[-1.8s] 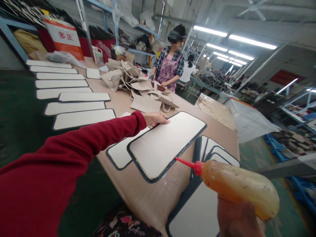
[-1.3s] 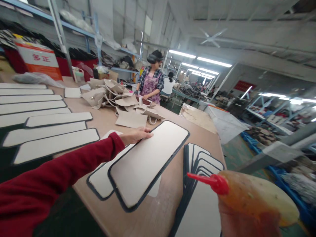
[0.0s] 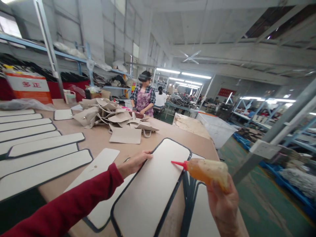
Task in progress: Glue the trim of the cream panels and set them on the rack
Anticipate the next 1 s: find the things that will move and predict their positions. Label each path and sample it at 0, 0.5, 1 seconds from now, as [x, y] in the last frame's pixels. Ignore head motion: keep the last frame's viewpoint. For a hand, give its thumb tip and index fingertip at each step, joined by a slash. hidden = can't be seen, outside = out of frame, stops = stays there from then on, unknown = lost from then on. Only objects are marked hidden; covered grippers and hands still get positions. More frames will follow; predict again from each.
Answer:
glue squeeze bottle with red nozzle: [206, 172] [199, 193] [210, 173]
left hand: [155, 160]/[158, 154] [154, 164]/[162, 153] [158, 163]/[166, 151]
right hand: [213, 175]/[218, 165] [211, 191]/[214, 177] [214, 185]/[221, 173]

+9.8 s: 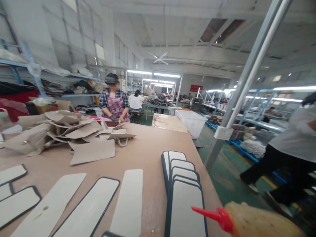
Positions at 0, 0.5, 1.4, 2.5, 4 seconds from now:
glue squeeze bottle with red nozzle: [289, 226] [251, 192] [246, 205] [249, 209] [246, 212]
cream panel with dark trim: outside [142, 201] [141, 226] [139, 221] [140, 217]

